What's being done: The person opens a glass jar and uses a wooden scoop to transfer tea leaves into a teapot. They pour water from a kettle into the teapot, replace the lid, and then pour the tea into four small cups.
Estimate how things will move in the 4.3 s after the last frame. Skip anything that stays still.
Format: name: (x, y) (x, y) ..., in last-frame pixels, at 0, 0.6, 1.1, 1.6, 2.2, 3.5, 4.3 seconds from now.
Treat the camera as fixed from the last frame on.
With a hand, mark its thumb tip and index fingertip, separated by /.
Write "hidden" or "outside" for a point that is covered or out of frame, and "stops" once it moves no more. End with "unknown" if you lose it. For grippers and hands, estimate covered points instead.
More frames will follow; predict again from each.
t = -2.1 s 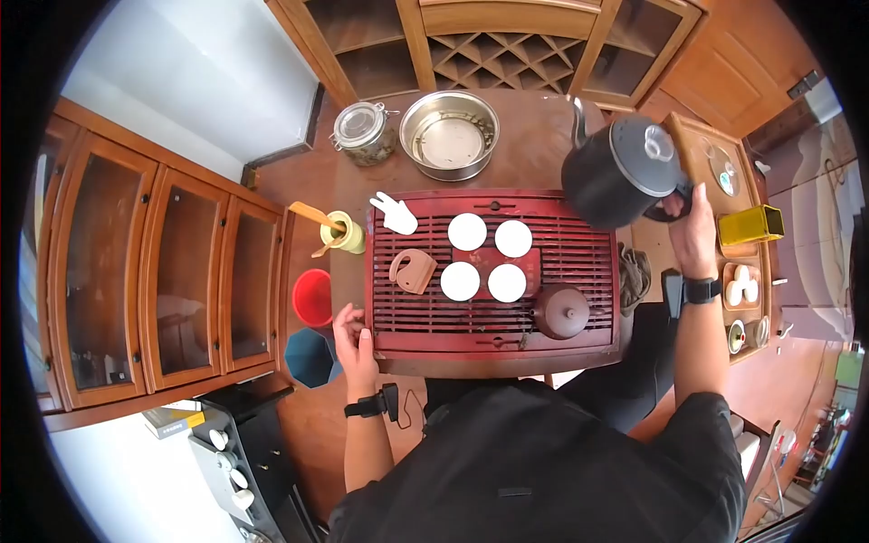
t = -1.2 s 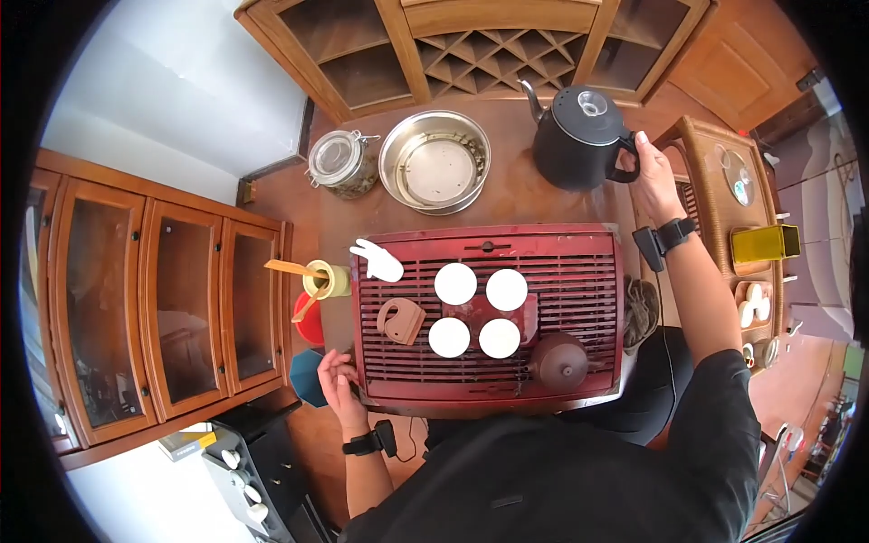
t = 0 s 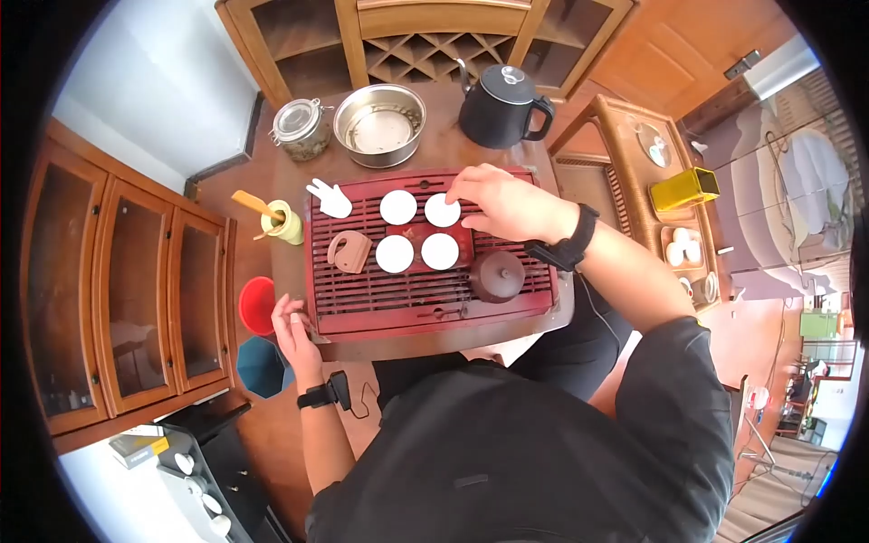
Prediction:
brown clay teapot: (497, 276) (497, 276) (499, 275) (499, 273) (509, 173) (458, 149) (459, 149)
right hand: (467, 226)/(454, 200) (518, 308)/(493, 242) (533, 282)/(514, 248) (535, 277)/(511, 243) (542, 185)/(530, 156) (482, 148)/(475, 132) (481, 150)/(476, 134)

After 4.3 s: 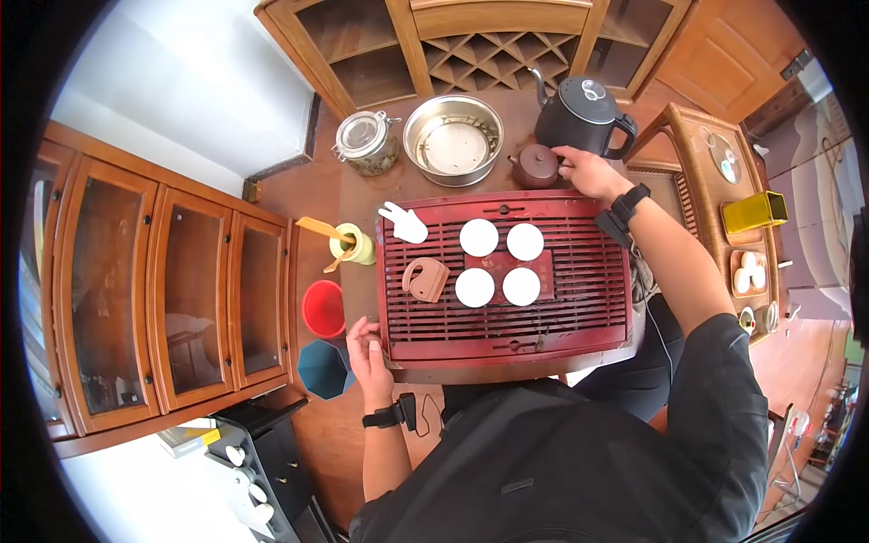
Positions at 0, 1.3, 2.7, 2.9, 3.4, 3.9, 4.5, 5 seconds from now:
brown clay teapot: (536, 166) (589, 284) (571, 292) stops
small white teacup: (524, 242) (524, 242) (525, 242) (526, 235) (521, 152) (519, 149) (508, 146) (508, 146)
small white teacup: (478, 238) (478, 238) (478, 238) (478, 238) (478, 238) (478, 238) (478, 238) (501, 198)
right hand: (561, 170)/(555, 152) (624, 290)/(609, 262) (538, 262)/(513, 224) (540, 252)/(519, 227) (530, 166)/(517, 139) (526, 165)/(516, 137) (517, 227)/(493, 200) (516, 216)/(489, 184)

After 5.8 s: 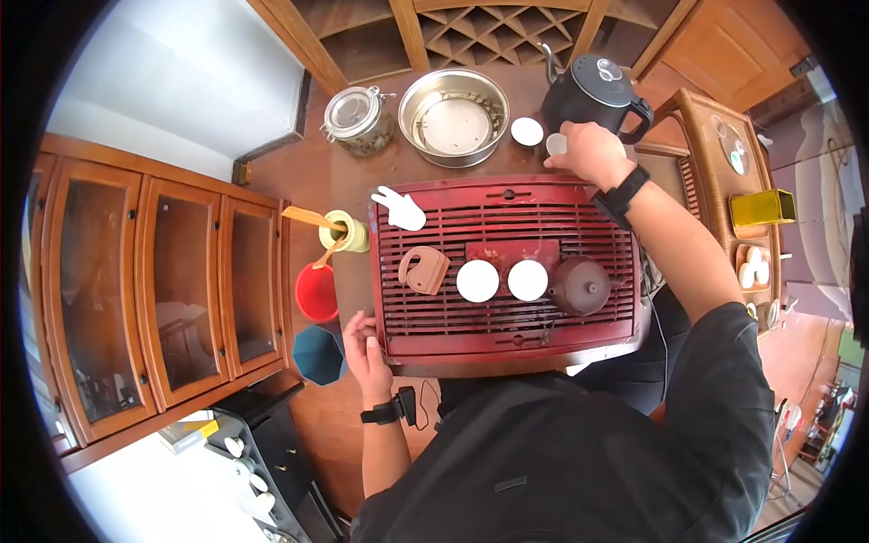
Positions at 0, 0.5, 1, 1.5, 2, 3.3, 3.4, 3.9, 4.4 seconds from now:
small white teacup: (477, 281) (477, 281) (465, 280) (519, 151) (510, 150) (513, 152) (511, 151) (506, 156) (506, 156)
right hand: (551, 165)/(568, 143) (501, 297)/(470, 257) (487, 295)/(466, 271) (518, 167)/(513, 135) (514, 163)/(509, 137) (523, 167)/(514, 141) (522, 168)/(514, 143) (529, 214)/(521, 186) (534, 299)/(521, 270)

